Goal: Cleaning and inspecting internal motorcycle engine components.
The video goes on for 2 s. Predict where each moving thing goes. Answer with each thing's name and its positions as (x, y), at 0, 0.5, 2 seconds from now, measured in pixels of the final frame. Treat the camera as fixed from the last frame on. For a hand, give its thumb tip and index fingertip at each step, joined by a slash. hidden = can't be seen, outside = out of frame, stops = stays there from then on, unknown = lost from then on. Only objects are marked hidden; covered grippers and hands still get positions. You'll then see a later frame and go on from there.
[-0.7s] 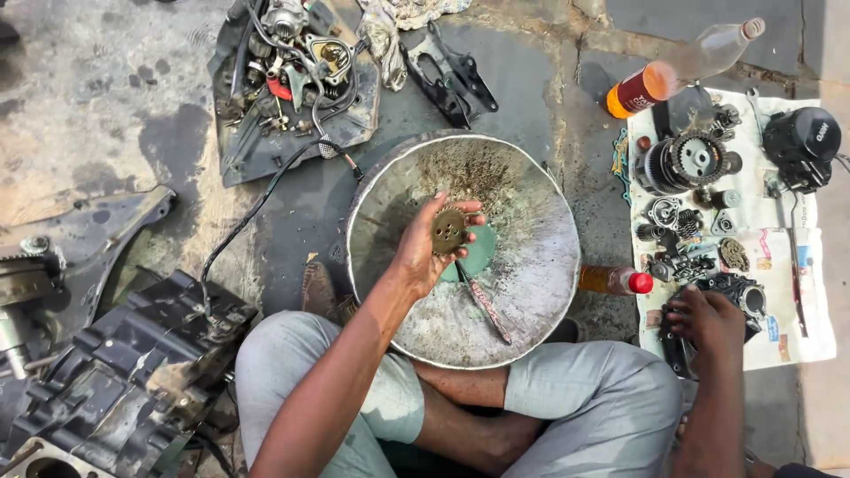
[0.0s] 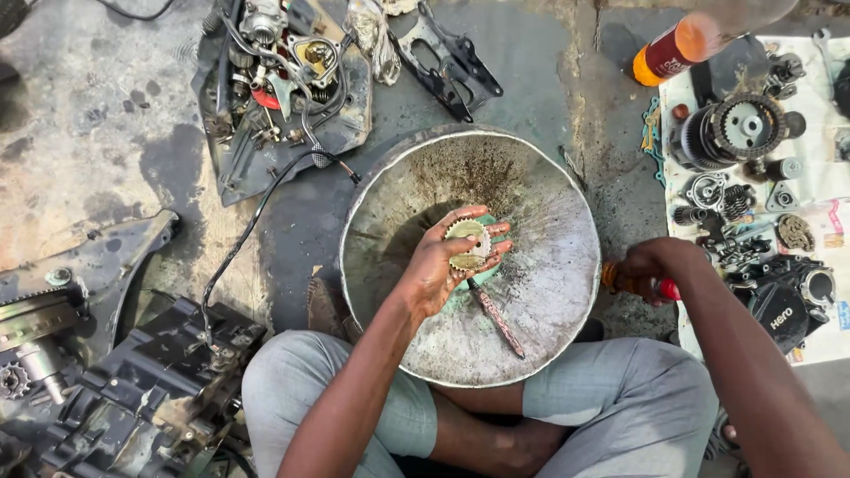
red-capped plastic bottle of amber liquid: (635, 281) (725, 220) (688, 379)
left hand: (474, 238)/(490, 215) (474, 257)/(490, 232) (459, 221)/(473, 227)
right hand: (627, 274)/(639, 285) (713, 213)/(685, 211) (626, 359)/(789, 354)

